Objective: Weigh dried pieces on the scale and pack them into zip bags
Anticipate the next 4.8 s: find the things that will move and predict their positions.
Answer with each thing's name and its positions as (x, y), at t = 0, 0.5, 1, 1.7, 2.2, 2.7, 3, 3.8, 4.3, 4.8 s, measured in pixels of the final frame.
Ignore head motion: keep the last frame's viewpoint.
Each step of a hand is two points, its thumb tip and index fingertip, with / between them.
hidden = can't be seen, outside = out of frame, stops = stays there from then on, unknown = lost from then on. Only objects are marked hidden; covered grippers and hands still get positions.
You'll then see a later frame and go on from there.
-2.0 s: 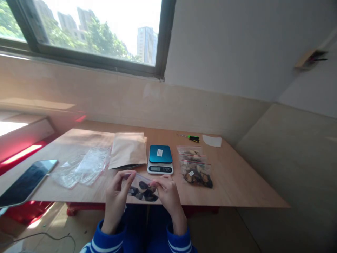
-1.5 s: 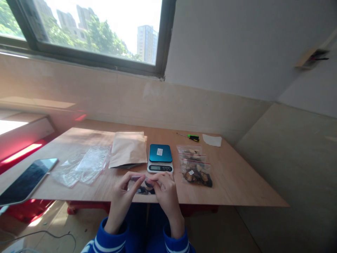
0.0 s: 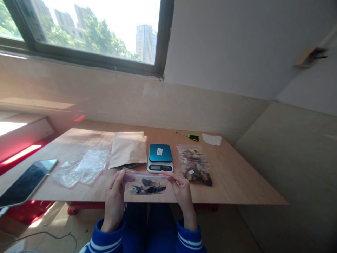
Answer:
clear zip bag filled with dark dried pieces: (148, 186) (197, 176) (197, 175) (194, 169) stops
brown kraft paper pouch: (128, 150) (128, 150) (130, 148) (131, 144) (130, 150) (129, 149) (130, 148) (132, 142) stops
bunch of brown dried slices: hidden hidden hidden hidden hidden hidden (132, 161) (162, 145) (160, 152) (160, 152)
left hand: (123, 171)/(129, 176) (129, 170)/(130, 166) (120, 164)/(122, 159) (120, 151)/(119, 151) (124, 165)/(125, 161) (122, 162)/(123, 160) (123, 160)/(123, 158) (123, 141)/(122, 142) (123, 144)/(123, 145) (124, 145)/(123, 146)
right hand: (167, 175)/(162, 174) (215, 162)/(218, 162) (193, 172)/(206, 170) (128, 163)/(124, 161) (121, 154)/(117, 149) (127, 165)/(124, 161) (130, 167)/(129, 161) (165, 148)/(164, 143) (161, 153)/(160, 148) (168, 153)/(164, 149)

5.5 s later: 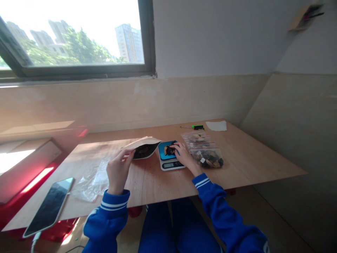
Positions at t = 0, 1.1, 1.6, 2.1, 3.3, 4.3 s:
left hand: (134, 152)/(134, 152) (138, 155)/(138, 154) (140, 165)/(141, 163) (136, 162)/(137, 161) (134, 158)/(134, 157) (134, 158)/(134, 158)
right hand: (176, 151)/(170, 148) (150, 159)/(141, 158) unknown

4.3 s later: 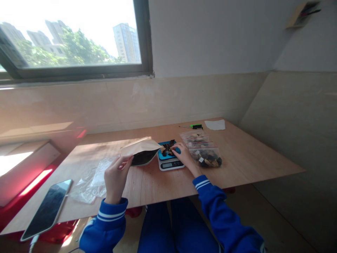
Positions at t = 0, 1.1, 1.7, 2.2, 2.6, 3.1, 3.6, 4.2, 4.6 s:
left hand: (132, 159)/(132, 158) (135, 162)/(135, 164) (134, 164)/(134, 163) (136, 169)/(136, 167) (135, 166)/(134, 165) (127, 162)/(126, 161) (127, 163)/(127, 162) (113, 175)/(113, 172) (110, 174)/(110, 177)
right hand: (174, 150)/(172, 149) (183, 152)/(179, 153) (170, 165)/(163, 164) unknown

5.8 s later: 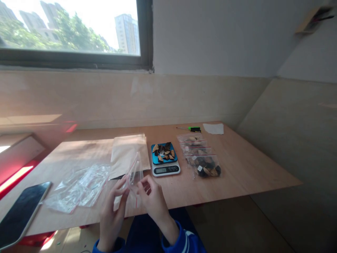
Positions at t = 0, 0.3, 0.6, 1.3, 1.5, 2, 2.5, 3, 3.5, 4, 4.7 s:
brown kraft paper pouch: (130, 155) (130, 155) (130, 155) (127, 152) (128, 152) (131, 155) (130, 155) (128, 152) (124, 153) (124, 159) (124, 159)
clear zip bag with red seal line: (133, 181) (121, 182) (96, 175) (107, 164) (105, 164) (117, 166) (115, 166) (105, 166) (101, 168) (98, 179) (133, 171)
left hand: (126, 192)/(126, 194) (104, 190)/(99, 194) (88, 176)/(86, 173) (115, 167)/(115, 161) (111, 161)/(111, 159) (121, 168)/(121, 165) (120, 169)/(119, 168) (112, 163)/(111, 161) (106, 167)/(107, 163) (100, 179)/(98, 170) (127, 176)/(129, 170)
right hand: (140, 182)/(139, 187) (139, 186)/(138, 193) (140, 172)/(139, 164) (130, 159)/(130, 159) (125, 166)/(120, 164) (130, 168)/(126, 170) (130, 161)/(124, 163) (158, 164)/(153, 161) (158, 161)/(158, 156) (161, 180)/(154, 179) (179, 163)/(175, 157)

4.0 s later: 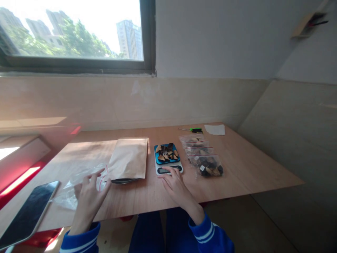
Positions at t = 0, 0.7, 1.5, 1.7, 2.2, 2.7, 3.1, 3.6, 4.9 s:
clear zip bag with red seal line: (104, 179) (138, 170) (150, 162) (153, 164) (155, 164) (156, 162) (159, 163) (143, 164) (148, 165)
bunch of brown dried slices: (166, 153) (166, 153) (167, 153) (167, 152) (169, 149) (170, 145) (159, 158) (145, 161) (148, 163)
left hand: (106, 178)/(104, 169) (132, 174)/(135, 169) (142, 167)/(143, 161) (144, 165)/(145, 160) (147, 164)/(147, 159) (150, 162)/(149, 156) (153, 164)/(152, 157) (132, 165)/(131, 159) (139, 167)/(138, 161)
right hand: (164, 179)/(157, 178) (181, 163)/(178, 158) (170, 155)/(167, 154) (172, 152)/(168, 152) (174, 143)/(171, 142) (172, 138)/(170, 136) (157, 153)/(152, 156) (158, 161)/(158, 153) (159, 156)/(158, 146)

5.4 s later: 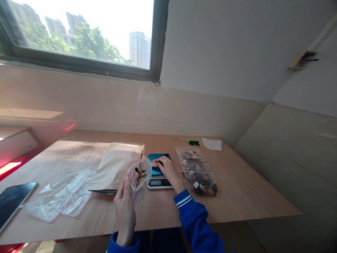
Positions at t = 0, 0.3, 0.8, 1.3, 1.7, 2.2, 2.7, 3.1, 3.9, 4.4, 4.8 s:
clear zip bag with red seal line: (140, 175) (140, 176) (142, 176) (137, 178) (137, 179) (138, 180) (138, 180) (140, 183) (140, 182) (143, 185) (145, 205)
bunch of brown dried slices: (140, 174) (140, 174) (142, 171) (136, 178) (137, 178) (138, 180) (137, 180) (139, 183) (139, 182) (143, 185) (147, 205)
left hand: (129, 178)/(129, 171) (128, 178)/(130, 171) (130, 178)/(131, 170) (123, 179)/(125, 171) (123, 179)/(125, 171) (125, 180)/(127, 172) (124, 181)/(126, 174) (126, 180)/(129, 172) (124, 181)/(129, 172) (128, 181)/(133, 172) (132, 188)/(142, 179)
right hand: (159, 163)/(154, 163) (162, 161)/(158, 161) (147, 160)/(146, 154) (152, 173)/(148, 168) (155, 165)/(151, 164) (153, 168)/(151, 165) (156, 158)/(157, 154) (135, 175)/(133, 169) (168, 157)/(165, 158) (158, 161)/(153, 156) (167, 191)/(155, 173)

